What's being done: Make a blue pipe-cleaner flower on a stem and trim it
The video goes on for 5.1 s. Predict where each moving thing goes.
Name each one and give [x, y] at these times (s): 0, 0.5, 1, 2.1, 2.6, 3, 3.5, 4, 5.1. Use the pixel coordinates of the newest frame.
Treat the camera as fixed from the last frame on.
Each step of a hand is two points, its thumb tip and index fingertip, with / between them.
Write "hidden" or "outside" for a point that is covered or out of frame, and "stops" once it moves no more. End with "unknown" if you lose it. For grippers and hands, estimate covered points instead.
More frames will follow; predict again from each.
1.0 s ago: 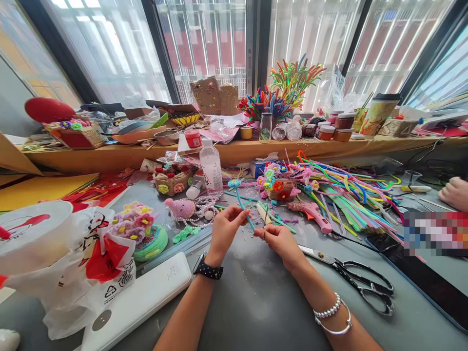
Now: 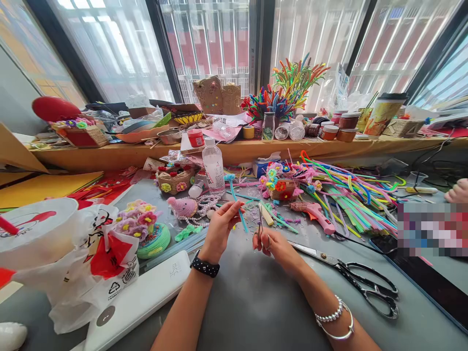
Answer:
blue pipe-cleaner flower with stem: [236, 203] [237, 203] [231, 199] [232, 200] [230, 199] [237, 201] [230, 198] [236, 200] [227, 198]
small metal scissors: [260, 234] [250, 248] [252, 246] [252, 243] [256, 242] [252, 245] [257, 243] [254, 242] [250, 238]
right hand: [262, 232]/[256, 251] [252, 261]/[248, 271] [244, 254]/[262, 261] [250, 252]/[255, 263] [246, 245]/[263, 257] [254, 254]/[255, 268] [247, 246]/[264, 259] [258, 251]/[256, 268] [245, 241]/[254, 260]

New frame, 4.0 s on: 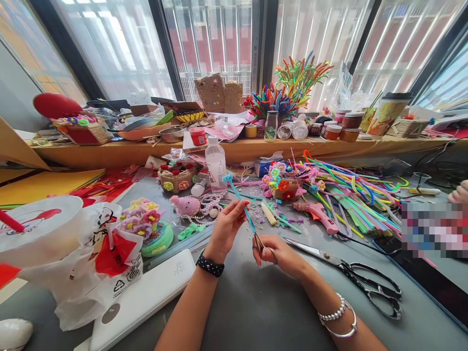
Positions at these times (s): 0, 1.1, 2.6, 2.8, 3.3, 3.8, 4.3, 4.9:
blue pipe-cleaner flower with stem: [240, 199] [231, 197] [232, 195] [229, 195] [241, 198] [235, 197] [237, 200] [239, 200]
small metal scissors: [258, 242] [254, 237] [254, 236] [259, 229] [256, 240] stops
left hand: [244, 203]/[247, 203] [238, 201]/[239, 199] [238, 200]/[239, 199] [236, 200]/[237, 199] [247, 204]/[249, 204] [243, 202]/[245, 202] [241, 203]/[246, 208] [244, 204]/[250, 207]
right hand: [263, 251]/[260, 268] [250, 240]/[258, 259] [245, 239]/[261, 256] [255, 235]/[261, 256] [257, 249]/[259, 265] [249, 244]/[265, 259] [261, 247]/[257, 265] [250, 246]/[264, 261]

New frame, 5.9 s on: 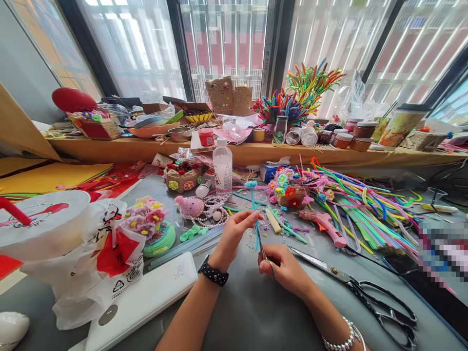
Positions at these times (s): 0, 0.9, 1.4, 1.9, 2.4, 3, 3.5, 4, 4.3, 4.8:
blue pipe-cleaner flower with stem: [254, 210] [240, 209] [257, 221] [261, 228] [276, 227] [262, 214] [260, 214] stops
small metal scissors: [262, 251] [271, 236] [276, 230] [280, 208] [296, 209] [264, 233] [262, 232] stops
left hand: [258, 215]/[263, 221] [250, 209]/[255, 204] [260, 216]/[262, 209] [265, 220]/[253, 215] [274, 236]/[274, 240] [261, 219]/[258, 228] stops
right hand: [261, 263]/[265, 275] [266, 238]/[269, 260] [271, 235]/[269, 256] [268, 212]/[267, 217] [283, 209]/[282, 215] [265, 242]/[260, 251] [259, 240]/[260, 255] [260, 238]/[259, 255] [254, 238]/[260, 251] [257, 237]/[262, 252]

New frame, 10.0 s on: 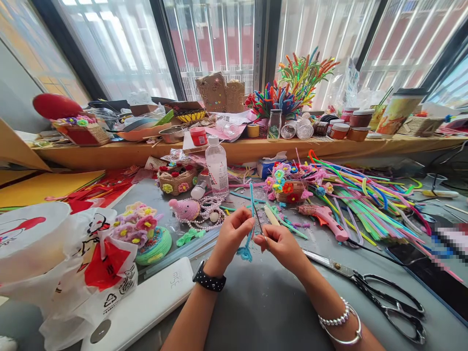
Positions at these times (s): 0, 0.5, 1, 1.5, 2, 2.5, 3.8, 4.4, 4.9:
blue pipe-cleaner flower with stem: [252, 220] [253, 220] [254, 222] [256, 222] [256, 220] [258, 212] [260, 218] [251, 217] [253, 216]
small metal scissors: [260, 228] [261, 227] [261, 228] [260, 230] [261, 227] [265, 221] [280, 212] [257, 231] [257, 230]
left hand: [255, 219]/[249, 226] [256, 220]/[250, 226] [259, 223]/[251, 229] [258, 223]/[252, 229] [259, 218]/[254, 224] [259, 216]/[259, 213] [263, 221]/[260, 229] [255, 212]/[250, 226] [257, 216]/[252, 230]
right hand: [253, 236]/[268, 249] [253, 235]/[267, 250] [253, 233]/[267, 248] [256, 236]/[261, 253] [252, 232]/[268, 247] [257, 228]/[267, 244] [275, 213]/[263, 224] [253, 242]/[258, 251] [250, 238]/[265, 249]

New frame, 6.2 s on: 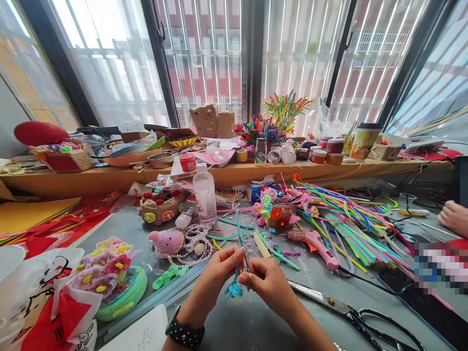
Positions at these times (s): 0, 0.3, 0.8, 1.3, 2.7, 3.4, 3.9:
blue pipe-cleaner flower with stem: [240, 250] [244, 255] [242, 251] [238, 253] [242, 265] [239, 266] [242, 269]
left hand: [246, 250]/[243, 268] [249, 252]/[246, 270] [247, 250]/[243, 264] [241, 244]/[243, 255] [247, 251]/[246, 266] stops
right hand: [236, 275]/[255, 286] [242, 272]/[253, 289] [239, 269]/[256, 282] [239, 268]/[254, 284] [246, 271]/[248, 290] stops

